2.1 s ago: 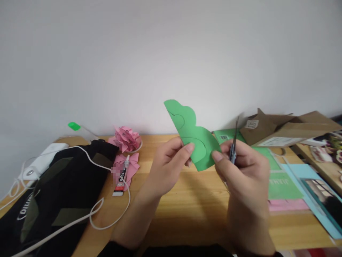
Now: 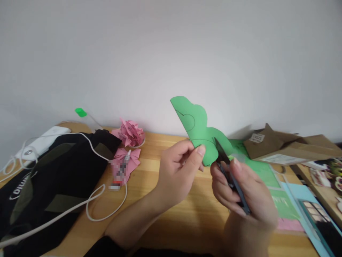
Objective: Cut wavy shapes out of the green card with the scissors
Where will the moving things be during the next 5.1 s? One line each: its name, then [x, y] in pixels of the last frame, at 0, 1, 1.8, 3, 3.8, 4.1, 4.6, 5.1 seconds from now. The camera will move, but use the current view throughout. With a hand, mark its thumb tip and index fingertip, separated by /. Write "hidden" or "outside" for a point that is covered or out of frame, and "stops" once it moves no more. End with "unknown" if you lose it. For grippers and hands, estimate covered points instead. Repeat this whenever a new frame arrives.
green card with wavy outline: [199, 130] [200, 130] [203, 129] [205, 134] [199, 129] [201, 130] [204, 132] [206, 132]
blue-handled snip scissors: [230, 173] [228, 173] [229, 177] [228, 184] [227, 179] [228, 182] [231, 183] [232, 184]
left hand: [204, 147]/[199, 170] [202, 147]/[199, 168] [203, 149]/[193, 168] [199, 157]/[185, 174] [197, 155]/[182, 172] [197, 155]/[181, 173] [197, 159]/[181, 177] [198, 160]/[180, 177]
right hand: [231, 158]/[223, 185] [228, 157]/[226, 186] [229, 166]/[236, 193] [228, 173]/[235, 204] [226, 164]/[235, 197] [225, 166]/[240, 198] [227, 169]/[250, 205] [227, 169]/[247, 205]

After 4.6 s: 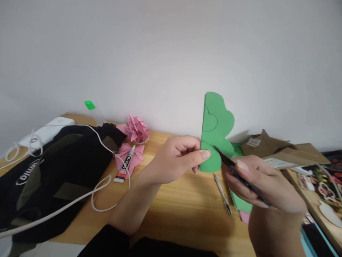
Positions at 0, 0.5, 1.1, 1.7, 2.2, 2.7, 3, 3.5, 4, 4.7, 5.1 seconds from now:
green card with wavy outline: [217, 130] [219, 130] [219, 132] [219, 130] [220, 130] [220, 131] [222, 133] [223, 133] [222, 132] [225, 133] [222, 131]
right hand: [237, 161]/[252, 193] [237, 161]/[250, 193] [231, 158]/[244, 190] [230, 155]/[234, 187] [230, 156]/[232, 185] [230, 157]/[249, 188] [231, 158]/[252, 190] [231, 158]/[249, 190] [230, 156]/[249, 190] [229, 159]/[249, 192] [238, 160]/[252, 193]

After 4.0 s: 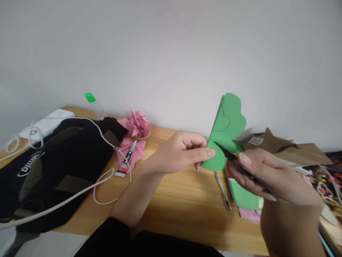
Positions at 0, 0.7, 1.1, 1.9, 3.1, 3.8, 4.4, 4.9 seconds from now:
green card with wavy outline: [228, 129] [231, 130] [227, 128] [232, 134] [193, 167] stops
blue-handled snip scissors: [243, 168] [243, 169] [247, 170] [241, 168] [206, 201] [220, 198] [287, 235] [280, 221]
small rounded green card offcut: hidden hidden hidden hidden [188, 191] [208, 200] [268, 221] [272, 209]
green paper pack in plastic wrap: [246, 196] [246, 196] [246, 196] [246, 196] [246, 196] [246, 196] [275, 183] [267, 175]
left hand: [217, 152]/[197, 163] [218, 154]/[198, 165] [217, 152]/[197, 163] [223, 158]/[203, 169] [191, 190]/[182, 199] [210, 197]/[204, 206] [255, 178]/[249, 181] [255, 169]/[250, 173]
right hand: [238, 154]/[255, 189] [237, 157]/[255, 191] [247, 158]/[259, 192] [235, 155]/[245, 186] [197, 187]/[203, 206] [212, 200]/[214, 206] [272, 227]/[273, 232] [268, 211]/[265, 216]

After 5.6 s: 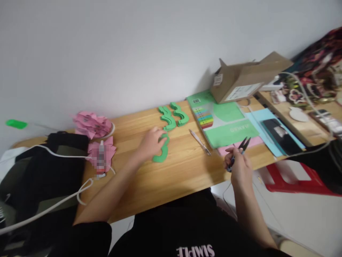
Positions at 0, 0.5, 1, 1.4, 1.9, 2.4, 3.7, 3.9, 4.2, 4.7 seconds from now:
blue-handled snip scissors: [239, 152] [181, 143] [182, 142] [180, 146] [180, 145] [187, 135] [183, 139] [184, 140] [188, 140] [188, 142]
left hand: [165, 139]/[168, 135] [167, 138]/[161, 138] [151, 148]/[151, 147] [150, 155]/[152, 152] [151, 153]/[152, 156] [150, 154]/[147, 164] [147, 158]/[144, 166] [146, 158]/[143, 167] stops
right hand: [232, 148]/[227, 151] [175, 144]/[177, 151] [174, 147]/[179, 150] [175, 151]/[177, 152] [174, 148]/[180, 152] [179, 139]/[183, 146] [186, 142]/[182, 153] [186, 142]/[181, 154] [184, 145]/[185, 153] [179, 153]/[186, 156]

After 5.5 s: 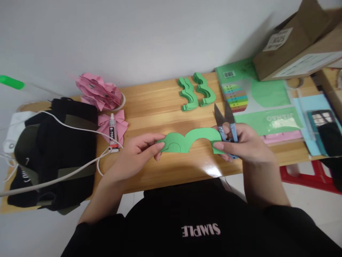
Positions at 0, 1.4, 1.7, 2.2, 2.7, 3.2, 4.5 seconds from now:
green card with wavy outline: [190, 138] [182, 106] [196, 85] [196, 66] hidden hidden outside
blue-handled snip scissors: [228, 130] [238, 134] [225, 103] [257, 71] hidden [175, 99] [183, 91]
left hand: [163, 146]/[166, 141] [154, 125]/[158, 119] [160, 114]/[168, 106] [163, 111]/[169, 123] [144, 55]/[146, 100] [83, 22]/[112, 75] [112, 33]/[132, 77]
right hand: [214, 145]/[228, 145] [224, 125]/[211, 131] [198, 111]/[196, 119] [200, 91]/[208, 105] unknown

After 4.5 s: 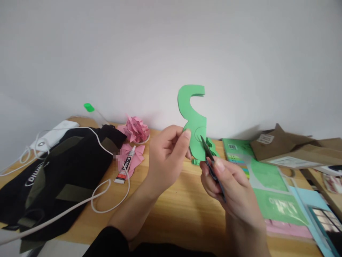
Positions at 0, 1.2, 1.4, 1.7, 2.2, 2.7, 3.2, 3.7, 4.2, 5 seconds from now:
green card with wavy outline: [192, 120] [189, 115] [196, 122] [219, 144] [217, 149] [216, 150] [241, 146] [242, 147] [240, 145] [242, 145]
blue-handled snip scissors: [212, 164] [216, 173] [239, 168] [266, 157] [255, 167] [251, 166] [285, 164] [289, 166] [282, 168] [282, 162]
left hand: [188, 131]/[189, 150] [185, 128]/[185, 146] [187, 129]/[185, 146] [205, 152]/[194, 167] [214, 157]/[210, 165] [221, 160]/[222, 155] [218, 146]/[225, 166] [225, 157]/[228, 170] [224, 161]/[214, 175] [218, 154]/[203, 165]
right hand: [215, 160]/[206, 178] [221, 168]/[213, 186] [250, 162]/[231, 179] [250, 155]/[237, 161] [225, 159]/[225, 167] [225, 157]/[223, 164] [248, 152]/[242, 157] [246, 153]/[241, 157] [240, 153]/[238, 157] [240, 156]/[238, 155]

